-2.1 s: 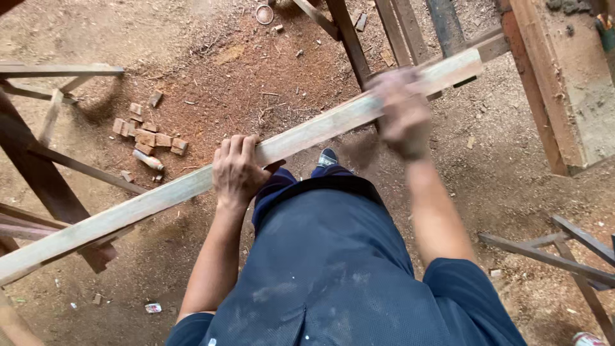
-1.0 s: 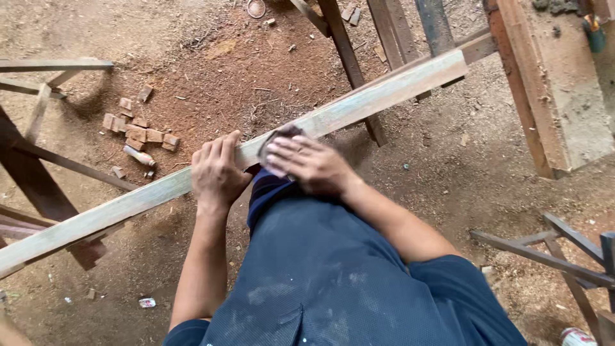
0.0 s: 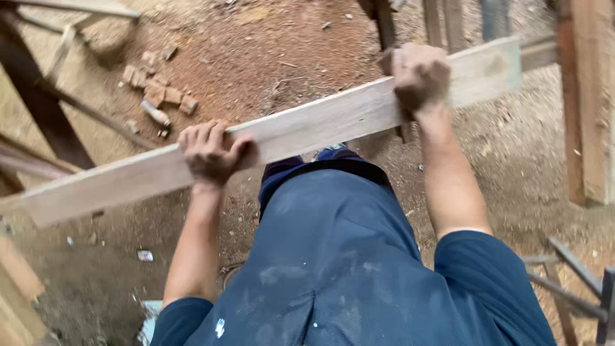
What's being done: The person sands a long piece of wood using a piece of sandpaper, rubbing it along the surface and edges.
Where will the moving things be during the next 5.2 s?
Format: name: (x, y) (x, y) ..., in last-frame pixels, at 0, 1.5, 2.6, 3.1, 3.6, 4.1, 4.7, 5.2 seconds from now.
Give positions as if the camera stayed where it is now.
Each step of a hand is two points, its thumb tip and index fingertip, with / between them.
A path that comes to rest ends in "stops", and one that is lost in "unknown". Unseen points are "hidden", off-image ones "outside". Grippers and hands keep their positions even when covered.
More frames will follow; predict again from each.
long pale wooden plank: (277, 136) (277, 137) (274, 134) (280, 147) (274, 148) (265, 140) (232, 148) (243, 132)
dark folded sandpaper: (390, 63) (442, 82) (522, 34) (516, 38) (525, 53) (478, 63) (380, 93) (282, 122)
left hand: (252, 139)/(224, 124) (287, 169)/(273, 103) (285, 169)/(269, 104) (446, 116)/(471, 47) (449, 108)/(471, 48) (432, 131)/(442, 52) (288, 168)/(255, 111) (274, 142)/(271, 122)
right hand: (404, 46)/(405, 70) (442, 90)/(443, 73) (515, 50)/(526, 36) (513, 51)/(519, 35) (528, 58)/(530, 44) (464, 77)/(470, 54) (352, 111)/(361, 82) (304, 106)/(301, 107)

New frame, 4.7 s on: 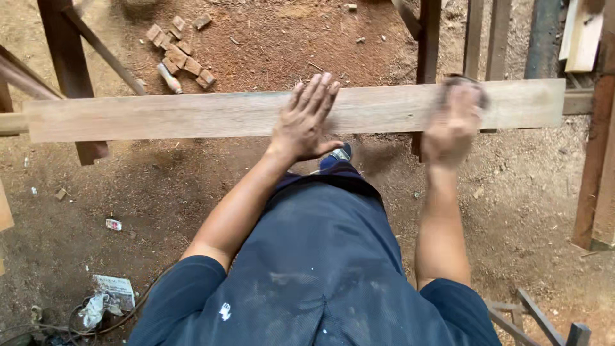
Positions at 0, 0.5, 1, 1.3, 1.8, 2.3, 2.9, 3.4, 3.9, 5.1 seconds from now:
long pale wooden plank: (293, 112) (298, 102) (328, 99) (328, 98) (317, 99) (297, 87) (316, 95) (290, 95) stops
dark folded sandpaper: (461, 94) (345, 101) (185, 97) (338, 108) (189, 88) (126, 100) (173, 85) (106, 87) (114, 65) (175, 141)
left hand: (343, 148)/(330, 81) (332, 119)/(335, 99) (247, 124)/(248, 109) (330, 126)/(334, 112) (214, 103)/(214, 96) (154, 113)/(146, 104) (162, 98)/(170, 91) (125, 102)/(122, 97) (120, 97)/(120, 84) (184, 163)/(181, 154)
right hand: (425, 106)/(443, 80) (374, 91)/(367, 92) (391, 65)/(397, 57) (370, 72)/(370, 65) (313, 104)/(317, 67) (222, 127)/(211, 63) (215, 127)/(203, 61) (211, 135)/(201, 62) (231, 133)/(200, 66) (231, 136)/(202, 69)

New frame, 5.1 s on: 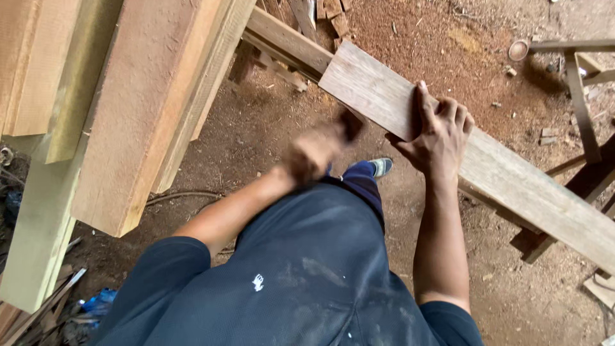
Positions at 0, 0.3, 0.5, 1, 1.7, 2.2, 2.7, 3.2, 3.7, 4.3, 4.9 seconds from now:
long pale wooden plank: (485, 165) (490, 169) (494, 181) (471, 171) (482, 165) (526, 192) (505, 198) (467, 186) (471, 193) (468, 192) (497, 203)
dark folded sandpaper: (348, 125) (363, 72) (385, 111) (368, 128) (421, 161) (516, 205) (598, 242) (565, 230) (602, 269) outside outside
left hand: (342, 148)/(342, 138) (342, 101)/(348, 87) (367, 105)/(373, 95) (356, 75)/(357, 64) (361, 85)/(354, 78) (375, 94)/(370, 73) (371, 170)/(396, 110) (437, 211)/(457, 158) (469, 227)/(519, 190) (450, 213)/(505, 182) (498, 229)/(558, 205)
right hand: (388, 150)/(425, 87) (389, 149)/(433, 92) (390, 151)/(446, 97) (360, 136)/(364, 110) (402, 166)/(421, 146) (501, 202)/(524, 190) (533, 227)/(588, 222) (521, 210)/(550, 198) (556, 244)/(612, 252) (599, 261)/outside (582, 255)/outside

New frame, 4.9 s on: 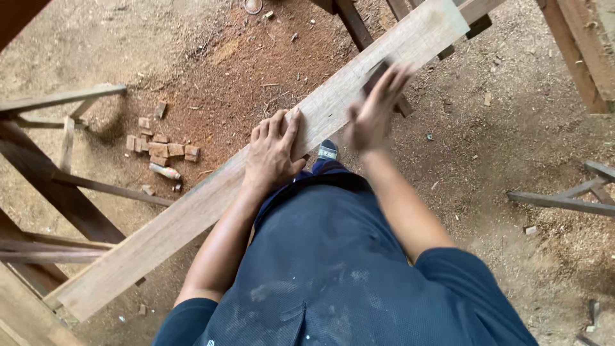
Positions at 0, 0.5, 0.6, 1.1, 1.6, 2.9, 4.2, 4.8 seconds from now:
long pale wooden plank: (269, 161) (268, 160) (269, 158) (250, 169) (214, 175) (219, 164) (225, 194) (203, 210)
dark folded sandpaper: (380, 77) (405, 54) (405, 57) (441, 33) (340, 99) (389, 53) (156, 236) (111, 279)
left hand: (305, 162)/(295, 108) (305, 163)/(296, 109) (304, 163)/(295, 111) (294, 170)/(284, 123) (334, 141)/(305, 81) (346, 136)/(317, 77) (164, 239)/(168, 224) (114, 269)/(117, 256)
right hand: (351, 110)/(395, 75) (384, 73)/(422, 56) (390, 70)/(425, 54) (421, 41)/(454, 26) (327, 147)/(324, 95) (343, 119)/(353, 53) (275, 143)/(263, 121) (248, 220)/(213, 171)

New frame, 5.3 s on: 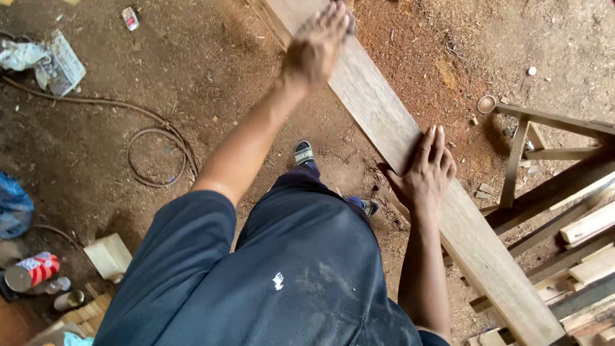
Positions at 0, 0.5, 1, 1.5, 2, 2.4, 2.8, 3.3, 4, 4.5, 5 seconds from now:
long pale wooden plank: (404, 149) (416, 154) (381, 160) (375, 157) (384, 166) (383, 153) (381, 148) (378, 157) (382, 155) (380, 156) (378, 147)
dark folded sandpaper: (341, 21) (316, 11) outside (304, 15) (288, 29) (283, 5) outside outside (273, 15) (270, 29) (257, 1)
right hand: (375, 167)/(438, 128) (393, 176)/(456, 140) (331, 143)/(368, 97) (323, 139)/(360, 88) (302, 100)/(333, 46) (307, 99)/(340, 37) (311, 101)/(340, 45) (312, 103)/(337, 42) (319, 100)/(345, 42) (321, 104)/(347, 44) (318, 100)/(344, 39)

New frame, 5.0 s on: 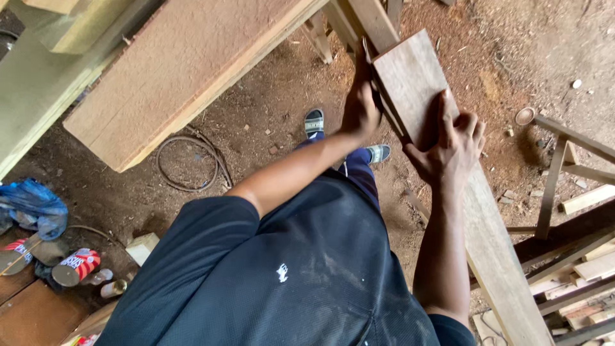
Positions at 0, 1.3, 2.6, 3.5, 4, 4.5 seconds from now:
long pale wooden plank: (473, 211) (491, 237) (493, 259) (493, 283) (484, 269) (487, 277)
dark folded sandpaper: (367, 58) (440, 92) (452, 86) (418, 99) (416, 144) (444, 180)
left hand: (369, 86)/(362, 48) (414, 104)/(434, 79) (443, 94)/(438, 72) (420, 97)/(414, 78) (423, 138)/(426, 115) (429, 142)/(440, 111)
right hand: (404, 151)/(448, 100) (412, 143)/(482, 107) (415, 154)/(479, 123) (506, 309)/(484, 299) (448, 184)/(497, 189) (413, 178)/(465, 166)

